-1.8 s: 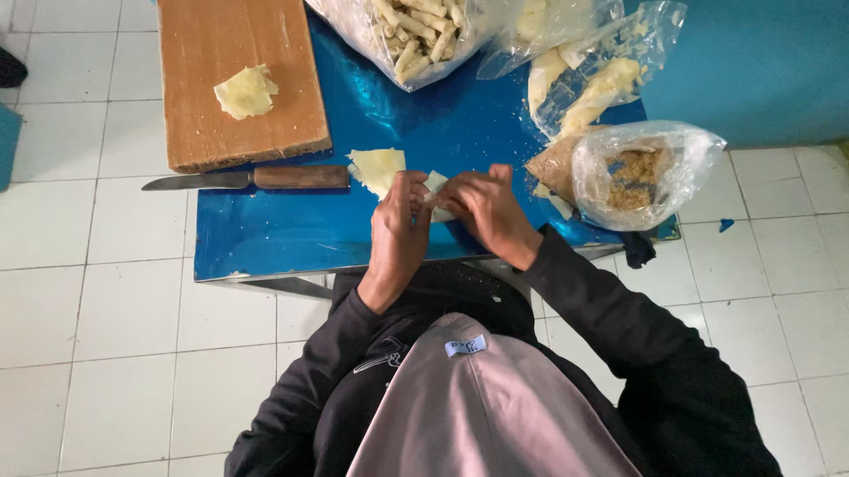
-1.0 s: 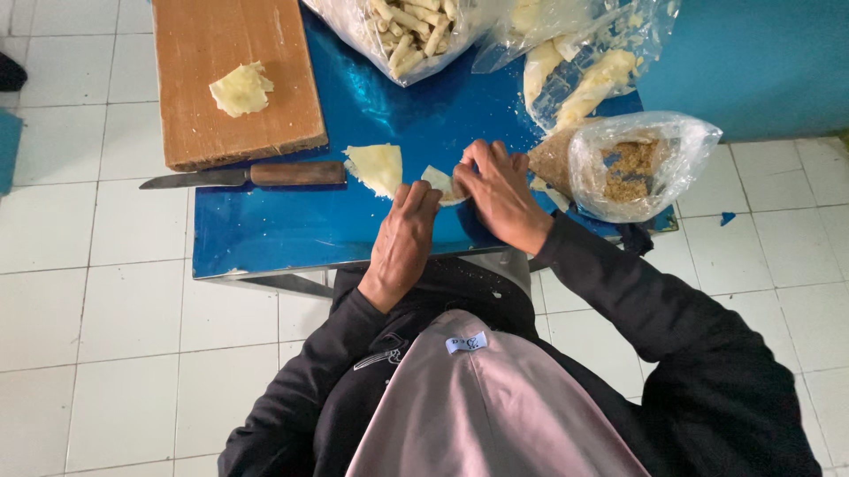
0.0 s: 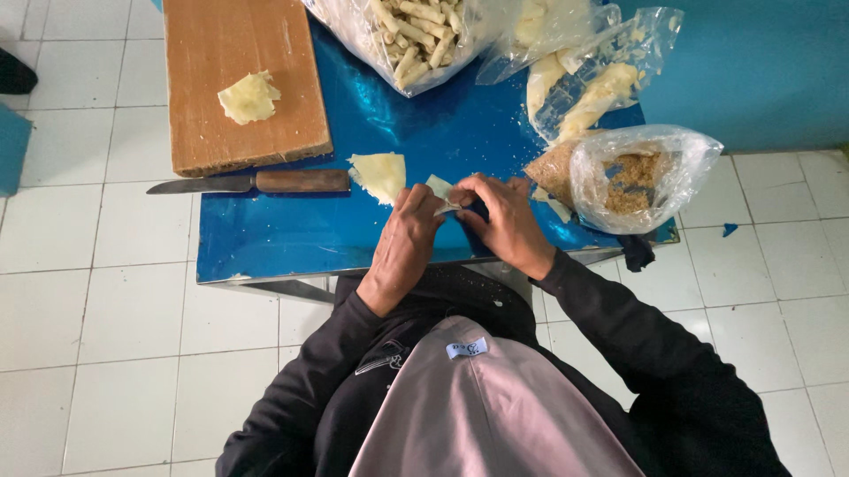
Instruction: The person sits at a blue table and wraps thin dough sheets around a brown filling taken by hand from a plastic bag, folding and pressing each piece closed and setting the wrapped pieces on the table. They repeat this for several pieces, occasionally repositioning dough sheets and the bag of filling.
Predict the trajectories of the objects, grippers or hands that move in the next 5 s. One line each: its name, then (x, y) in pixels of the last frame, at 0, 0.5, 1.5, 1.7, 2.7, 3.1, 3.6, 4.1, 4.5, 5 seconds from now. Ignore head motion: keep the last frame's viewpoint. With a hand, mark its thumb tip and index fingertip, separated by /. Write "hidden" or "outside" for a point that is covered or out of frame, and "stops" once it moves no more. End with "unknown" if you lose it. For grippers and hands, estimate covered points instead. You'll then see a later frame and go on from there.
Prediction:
thin pale dough sheet: (443, 195) (443, 199) (437, 192) (433, 192) (423, 174) (419, 175) (415, 136) hidden hidden hidden
thin pale yellow dough sheet: (378, 175) (378, 175) (378, 175) (378, 175) (378, 175) (378, 175) (378, 175) (353, 178) (392, 184) (391, 182)
left hand: (442, 223)/(444, 205) (434, 195)/(441, 188) (431, 197)/(435, 192) (427, 192)/(433, 186) (378, 202)/(374, 188) (369, 204)/(364, 187) (358, 215)/(351, 197) (360, 220)/(357, 205) (393, 180)/(384, 182) (391, 181)/(391, 178)
right hand: (458, 214)/(458, 192) (452, 195)/(452, 191) (443, 197)/(447, 189) (440, 201)/(445, 191) (456, 176)/(412, 152) (433, 183)/(403, 149) (429, 123)/(414, 79) (360, 184)/(372, 175) (407, 177)/(401, 180) (444, 172)/(437, 173)

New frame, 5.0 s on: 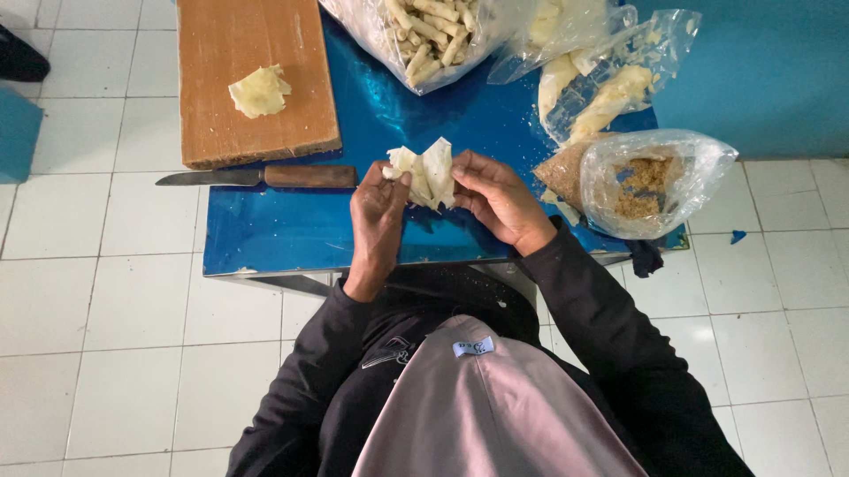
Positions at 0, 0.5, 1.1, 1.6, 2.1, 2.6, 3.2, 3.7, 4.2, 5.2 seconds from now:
thin pale dough sheet: (439, 171) (481, 147) (447, 198) (447, 198) (447, 198) (441, 199) (443, 201) (451, 201) (445, 196) (442, 196)
thin pale yellow dough sheet: (410, 175) (388, 171) (400, 164) (392, 158) (384, 164) stops
left hand: (408, 174)/(409, 171) (376, 168)/(368, 148) (389, 158)/(395, 130) (407, 177)/(399, 145) (424, 214)/(411, 188) (424, 216)/(418, 199) (421, 213)/(416, 201) (416, 204)/(417, 203) (409, 207)/(418, 198) (417, 206)/(406, 173)
right hand: (460, 168)/(453, 169) (496, 155)/(494, 153) (584, 114)/(554, 113) (575, 130)/(545, 123) (574, 120)/(544, 130) (475, 193)/(445, 177) (491, 196)/(447, 192) (492, 201)/(450, 184) (502, 174)/(465, 161) (628, 185)/(627, 183)

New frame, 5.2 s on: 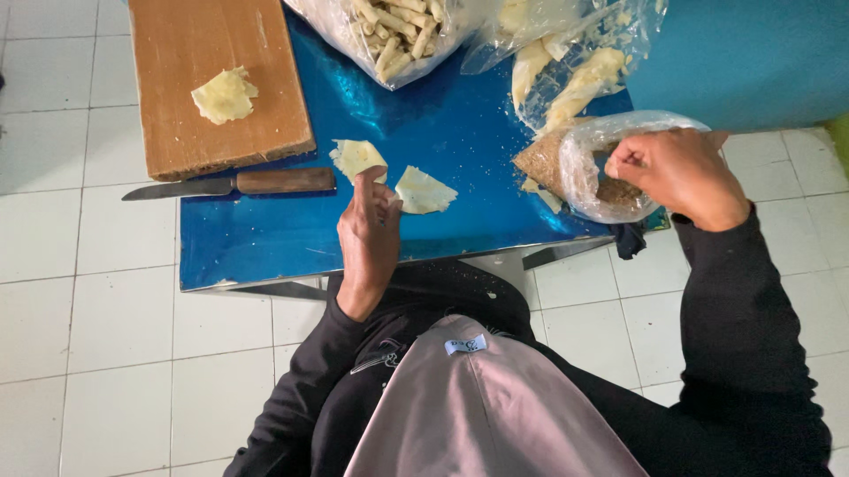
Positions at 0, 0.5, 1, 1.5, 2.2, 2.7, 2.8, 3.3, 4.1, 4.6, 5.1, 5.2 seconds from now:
left hand: (398, 203)/(383, 169) (410, 199)/(399, 164) (420, 214)/(415, 184) (418, 206)/(416, 185) (397, 211)/(386, 186) (400, 203)/(387, 184) (402, 202)/(389, 182) (410, 208)/(398, 182) (412, 205)/(404, 183) (418, 211)/(410, 189) (423, 218)/(416, 186) (424, 219)/(417, 185)
right hand: (610, 166)/(609, 163) (416, 199)/(419, 194) (485, 210)/(441, 201) (491, 227)/(457, 222) (600, 175)/(600, 170) (419, 192)/(421, 190) (418, 196)/(419, 195) (472, 197)/(432, 197) (492, 231)/(457, 212) (444, 213)/(438, 190) (446, 218)/(436, 177) (447, 217)/(439, 178)

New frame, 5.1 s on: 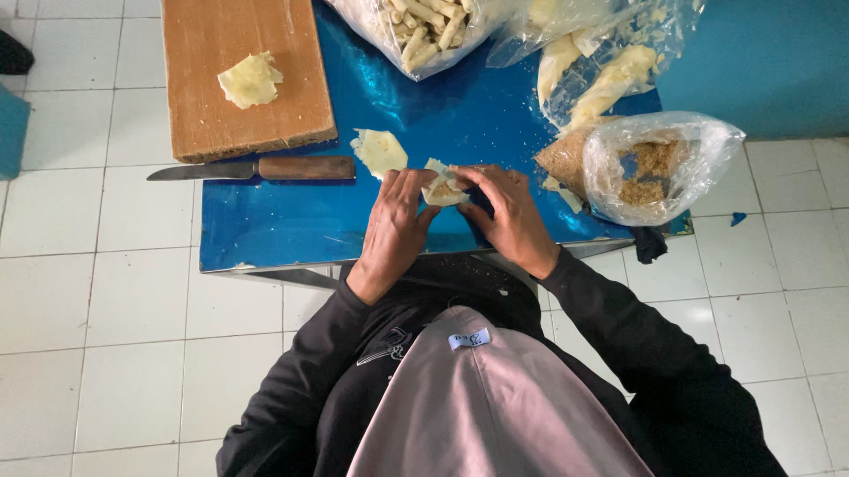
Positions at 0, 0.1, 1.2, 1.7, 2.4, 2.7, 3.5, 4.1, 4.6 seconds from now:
thin pale dough sheet: (444, 186) (445, 186) (441, 181) (440, 176) (439, 170) (437, 164) (432, 148) hidden hidden
thin pale yellow dough sheet: (379, 152) (379, 152) (379, 152) (379, 152) (379, 152) (379, 152) (383, 156) (400, 151) (436, 173)
left hand: (437, 210)/(433, 177) (439, 211)/(434, 175) (438, 194)/(434, 188) (432, 181)/(436, 175) (429, 182)/(427, 165) (425, 166)/(424, 160) (368, 152)/(358, 130) (393, 139)/(382, 136) (433, 163)/(425, 161)
right hand: (461, 211)/(454, 169) (462, 210)/(457, 170) (449, 193)/(449, 183) (445, 181)/(445, 172) (447, 177)/(449, 169) (448, 165)/(442, 153) (445, 163)/(434, 147) (428, 135)/(423, 120) (448, 164)/(439, 162)

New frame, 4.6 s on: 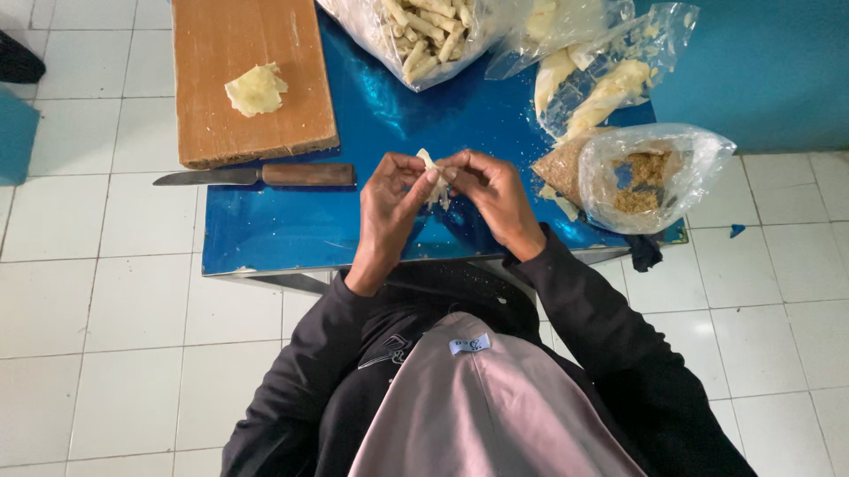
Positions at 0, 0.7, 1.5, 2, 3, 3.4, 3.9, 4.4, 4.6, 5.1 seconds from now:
thin pale yellow dough sheet: (434, 180) (417, 185) (443, 222) (447, 197) stops
thin pale dough sheet: hidden (480, 163) (451, 175) stops
left hand: (432, 172)/(424, 169) (400, 193)/(394, 172) (433, 217)/(419, 188) (439, 189)/(425, 144) (437, 203)/(423, 164) (437, 202)/(423, 164) (436, 203)/(427, 184) stops
right hand: (447, 173)/(438, 171) (506, 152)/(503, 149) (460, 218)/(468, 212) (458, 188)/(471, 181) (585, 116)/(588, 119) (570, 110)/(547, 125) (484, 189)/(448, 176) (483, 187)/(437, 173) (475, 175)/(436, 157) (502, 172)/(460, 157)

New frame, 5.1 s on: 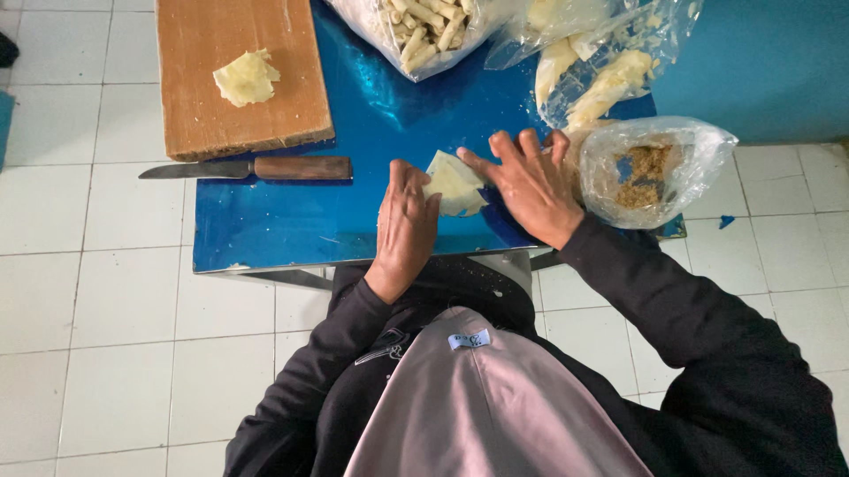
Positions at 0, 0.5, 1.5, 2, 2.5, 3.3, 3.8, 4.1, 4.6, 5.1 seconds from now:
left hand: (435, 199)/(426, 181) (434, 196)/(425, 177) (425, 191)/(419, 158) (425, 200)/(417, 156) (424, 197)/(418, 156) (441, 184)/(434, 150) (451, 199)/(454, 187) (447, 178)/(445, 179) (446, 182)/(447, 177) (439, 178)/(438, 177)
right hand: (502, 165)/(458, 149) (656, 163)/(630, 161) (443, 191)/(444, 189) (496, 212)/(455, 191) (487, 197)/(490, 183) (481, 201)/(467, 187) (465, 180)/(471, 174) (465, 188)/(458, 182) (456, 188)/(463, 180) (456, 185)/(459, 178)

